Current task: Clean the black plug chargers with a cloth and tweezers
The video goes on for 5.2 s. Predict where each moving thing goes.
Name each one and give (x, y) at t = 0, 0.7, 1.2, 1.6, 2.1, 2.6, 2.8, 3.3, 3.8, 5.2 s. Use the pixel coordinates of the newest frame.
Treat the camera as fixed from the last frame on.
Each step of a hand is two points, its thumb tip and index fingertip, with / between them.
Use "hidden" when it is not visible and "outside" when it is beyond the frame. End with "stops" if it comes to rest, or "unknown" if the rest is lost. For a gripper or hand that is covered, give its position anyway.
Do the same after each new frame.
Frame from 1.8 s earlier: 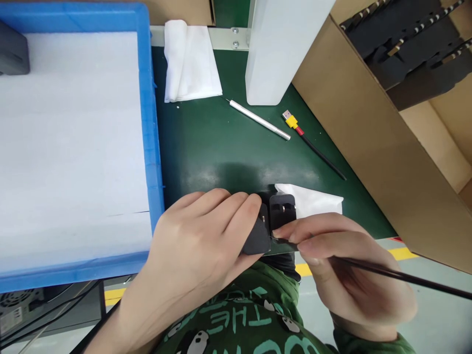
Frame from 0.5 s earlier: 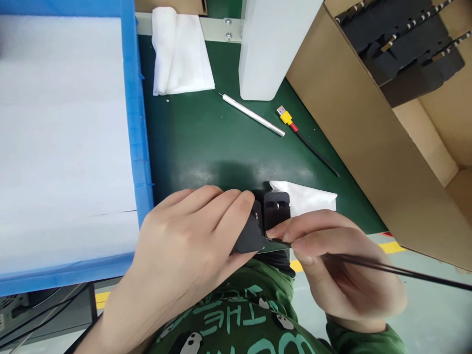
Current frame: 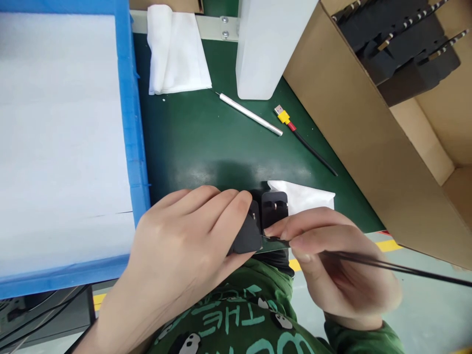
black tweezers: (369, 261) (366, 259) (391, 227) hidden (395, 264) (366, 271) (365, 270) (369, 265) (365, 265) hidden
left hand: (254, 230)/(246, 204) (253, 231)/(244, 204) (247, 237)/(260, 215) (244, 273)/(268, 269) (244, 247)/(253, 249) (238, 244)/(254, 247) (239, 244)/(254, 249) (239, 242)/(254, 249) (239, 243)/(254, 250) (217, 253)/(219, 231)
right hand: (292, 252)/(291, 255) (291, 251)/(291, 254) (315, 240)/(322, 235) (393, 246)/(408, 236) (309, 255)/(324, 261) (288, 258)/(293, 260) (288, 256)/(291, 256) (286, 254)/(290, 251) (288, 254)/(291, 251) unknown

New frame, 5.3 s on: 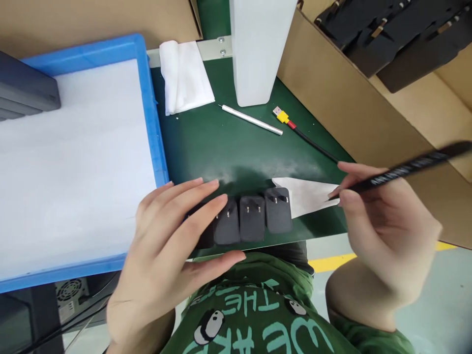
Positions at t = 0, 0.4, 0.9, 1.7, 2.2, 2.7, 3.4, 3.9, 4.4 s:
black tweezers: (395, 173) (304, 162) (281, 135) stops
white wiping cloth: (307, 196) (307, 196) (311, 205) hidden hidden (380, 292) (266, 261) (329, 267) (287, 256)
first bunch of three black chargers: (226, 221) (231, 223) (233, 222) (238, 221) (240, 219) (238, 217) (230, 222) (233, 223) (226, 223)
left hand: (234, 235)/(226, 200) (258, 229)/(252, 200) (259, 232)/(249, 200) (255, 232)/(249, 204) (259, 232)/(252, 203) (259, 231)/(249, 204) (255, 228)/(249, 199) (252, 240)/(243, 195) (242, 233)/(240, 197)
right hand: (344, 196)/(338, 172) (308, 171)/(298, 143) (315, 210)/(318, 209) unknown

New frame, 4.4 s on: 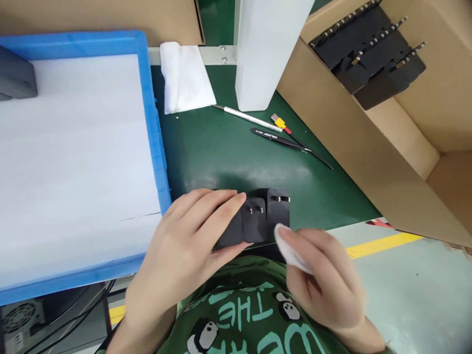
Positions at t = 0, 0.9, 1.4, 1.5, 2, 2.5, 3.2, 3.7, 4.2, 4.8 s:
white wiping cloth: (291, 251) (230, 288) (184, 275) (203, 303) (298, 196) (296, 231) (285, 249) (293, 203) (362, 266) (357, 303)
first bunch of three black chargers: (232, 222) (229, 223) (227, 221) (228, 223) (229, 221) (229, 215) (231, 218) (238, 220) (246, 223) (232, 222)
left hand: (246, 232)/(245, 196) (218, 243)/(210, 199) (190, 229)/(194, 190) (203, 236)/(196, 190) (227, 240)/(216, 185) (276, 220)/(276, 191) (271, 218)/(271, 194) (271, 220)/(272, 195) (266, 242)/(263, 188) (252, 229)/(236, 199)
right hand: (294, 246)/(274, 232) (237, 279)/(211, 273) (199, 276)/(186, 263) (224, 291)/(197, 283) (289, 192)/(284, 188) (310, 232)/(286, 218) (305, 244)/(278, 230) (302, 201)/(283, 198) (338, 245)/(342, 239) (343, 279)/(363, 296)

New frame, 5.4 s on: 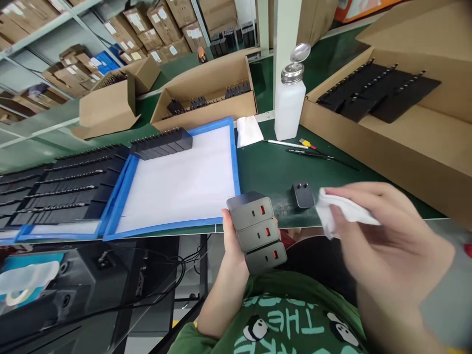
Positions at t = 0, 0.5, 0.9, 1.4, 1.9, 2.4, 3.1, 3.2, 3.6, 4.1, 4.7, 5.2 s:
white wiping cloth: (341, 210) (298, 227) (299, 258) (330, 184) stops
first bunch of three black chargers: (257, 234) (259, 233) (261, 232) (266, 195) (447, 81) (386, 119) (370, 107) (368, 110) (370, 106) (370, 107) (369, 111) (369, 111)
single black charger: (302, 196) (302, 196) (302, 196) (302, 196) (302, 196) (302, 196) (302, 196) (302, 196) (302, 196) (302, 196) (307, 237) (312, 219)
right hand: (319, 222)/(304, 210) (302, 238)/(277, 235) (311, 271)/(279, 253) (363, 199)/(354, 169) outside outside unknown

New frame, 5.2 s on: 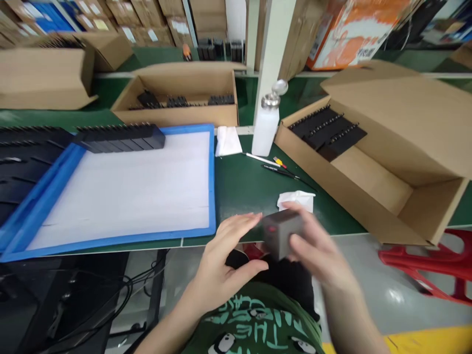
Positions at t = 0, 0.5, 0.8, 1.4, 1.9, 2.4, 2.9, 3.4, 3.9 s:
white wiping cloth: (296, 201) (296, 201) (296, 201) (296, 202) (304, 206) (310, 235) (291, 244) (291, 227) (293, 233)
single black charger: (282, 234) (337, 150) (341, 145) hidden hidden hidden hidden hidden hidden
second bunch of three black chargers: (149, 137) (147, 138) (150, 135) (229, 192) (261, 217) (262, 219) stops
left hand: (268, 268)/(261, 218) (149, 141)/(139, 126) (155, 132)/(152, 124) (241, 208)/(225, 178) (263, 243)/(243, 193) (271, 235)/(270, 199) (271, 225)/(272, 207) (270, 223)/(272, 206) (270, 221)/(269, 207)
right hand: (294, 228)/(288, 203) (320, 138)/(341, 141) (331, 153)/(356, 138) (307, 200)/(308, 190) (303, 202)/(300, 201) (303, 228)/(300, 223) (281, 225)/(281, 223) (280, 214)/(282, 217) (281, 217)/(282, 221)

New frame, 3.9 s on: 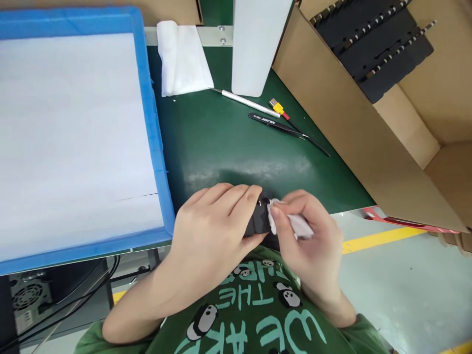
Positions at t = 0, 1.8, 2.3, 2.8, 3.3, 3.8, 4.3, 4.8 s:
white wiping cloth: (288, 221) (272, 230) (264, 250) (317, 189) (235, 207) (240, 202) (219, 210) (252, 197)
second bunch of three black chargers: (249, 216) (238, 217) (239, 216) (243, 216) (242, 213) (247, 212) (245, 215) (245, 211)
left hand: (258, 215)/(257, 194) (225, 233)/(216, 185) (218, 225)/(212, 186) (244, 278)/(263, 255) (258, 247)/(275, 230) (262, 246)/(275, 231) (260, 241)/(274, 228) (261, 241)/(274, 230)
right hand: (275, 209)/(277, 219) (279, 235)/(258, 217) (261, 248)/(229, 233) (303, 191)/(282, 175) (225, 191)/(239, 217) (222, 188)/(227, 211) (210, 189)/(224, 218) (250, 176)/(235, 195)

